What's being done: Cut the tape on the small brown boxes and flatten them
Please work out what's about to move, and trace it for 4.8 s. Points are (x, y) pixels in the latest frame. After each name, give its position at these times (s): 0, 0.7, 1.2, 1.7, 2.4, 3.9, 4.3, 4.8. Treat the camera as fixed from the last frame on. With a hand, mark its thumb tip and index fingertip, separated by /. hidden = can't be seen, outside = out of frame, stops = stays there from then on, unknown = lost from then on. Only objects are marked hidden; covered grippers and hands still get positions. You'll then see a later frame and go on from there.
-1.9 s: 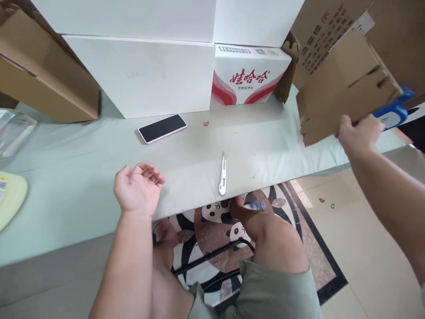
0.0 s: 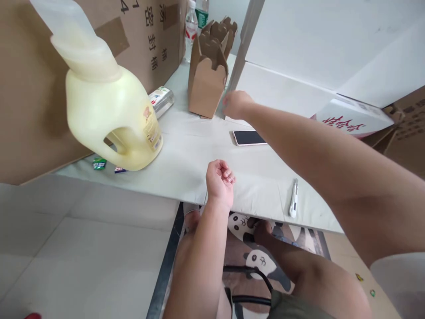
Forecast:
small brown cardboard box: (207, 80) (208, 81) (316, 199) (310, 190) (296, 192) (285, 193) (283, 191) (282, 190)
left hand: (221, 162)/(224, 169) (218, 161)/(222, 167) (243, 166)/(244, 150) unknown
right hand: (222, 111)/(221, 106) (217, 90)/(212, 80) (370, 197)/(373, 188) (377, 237)/(352, 203) (367, 238)/(339, 214) (343, 217)/(339, 203) (344, 214)/(345, 194) (345, 214)/(337, 195)

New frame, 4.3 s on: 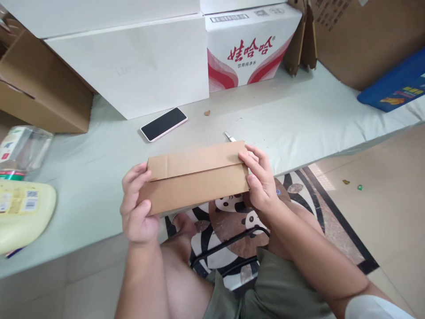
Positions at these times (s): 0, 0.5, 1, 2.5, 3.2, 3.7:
small brown cardboard box: (198, 177) (198, 176) (199, 176) (201, 153) (193, 165) (193, 164)
white utility knife: (230, 136) (230, 136) (230, 136) (230, 136) (230, 136) (239, 151)
left hand: (147, 203)/(148, 176) (147, 203)/(155, 181) (148, 200)/(156, 181) (181, 173)/(190, 173) (183, 195)/(184, 171) (181, 193)/(185, 170)
right hand: (248, 176)/(237, 155) (248, 174)/(234, 158) (245, 168)/(235, 160) (252, 180)/(234, 166) (226, 189)/(217, 179) (240, 171)/(237, 164)

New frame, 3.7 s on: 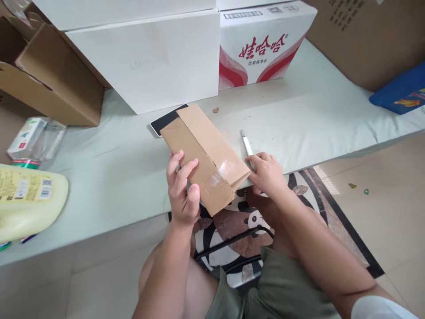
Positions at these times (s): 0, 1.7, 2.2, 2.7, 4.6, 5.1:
small brown cardboard box: (205, 158) (212, 156) (208, 158) (190, 150) (199, 178) (184, 168)
white utility knife: (248, 148) (271, 215) (254, 163) (248, 146) (248, 151) (248, 151)
left hand: (193, 185)/(197, 163) (196, 183)/(204, 161) (189, 183)/(197, 161) (144, 171)/(166, 159) unknown
right hand: (248, 169)/(244, 161) (268, 219)/(256, 222) unknown

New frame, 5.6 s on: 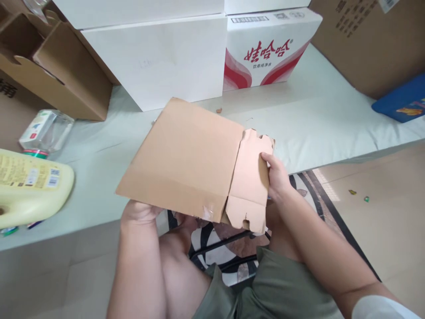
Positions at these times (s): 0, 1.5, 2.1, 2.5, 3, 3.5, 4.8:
small brown cardboard box: (196, 167) (319, 53) stops
small brown cardboard box: (63, 73) (63, 73) (63, 73) (63, 73) (63, 73) (63, 73) (213, 162)
left hand: (158, 190)/(146, 174) (163, 156)/(169, 162) (146, 162)/(155, 168) (113, 172)/(121, 179) (97, 175)/(100, 181) (100, 174)/(104, 180) (76, 189)/(90, 162)

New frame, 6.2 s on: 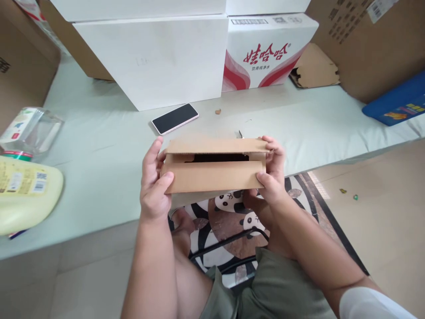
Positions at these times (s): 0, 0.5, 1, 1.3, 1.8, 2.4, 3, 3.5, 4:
small brown cardboard box: (214, 166) (214, 163) (215, 164) (214, 163) (213, 163) (198, 130) (200, 143) (222, 154) (213, 154)
left hand: (173, 175)/(158, 145) (171, 171)/(179, 159) (171, 174)/(178, 162) (171, 173)/(180, 163) (169, 174)/(181, 162) (150, 166)/(149, 155) (162, 156)/(179, 152) (205, 161)/(204, 159) (192, 178)/(202, 157)
right hand: (256, 176)/(262, 145) (258, 169)/(251, 154) (261, 171)/(246, 158) (261, 168)/(243, 153) (260, 168)/(245, 152) (238, 176)/(225, 150) (250, 196)/(240, 159) (256, 181)/(242, 163) (249, 180)/(233, 164)

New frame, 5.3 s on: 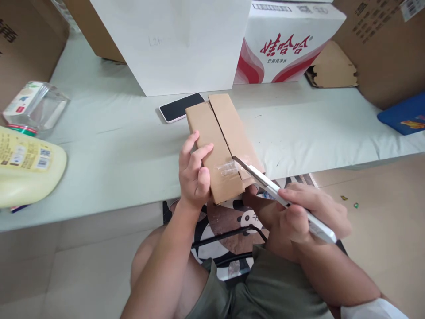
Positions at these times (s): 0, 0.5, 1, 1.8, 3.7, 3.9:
small brown cardboard box: (222, 146) (225, 146) (216, 141) (216, 140) (198, 159) (197, 152)
white utility knife: hidden hidden (309, 158) (277, 139) stops
left hand: (203, 168)/(213, 147) (204, 169)/(215, 149) (192, 163)/(197, 142) (174, 163)/(180, 150) (142, 142)/(159, 147) (160, 146)/(154, 147)

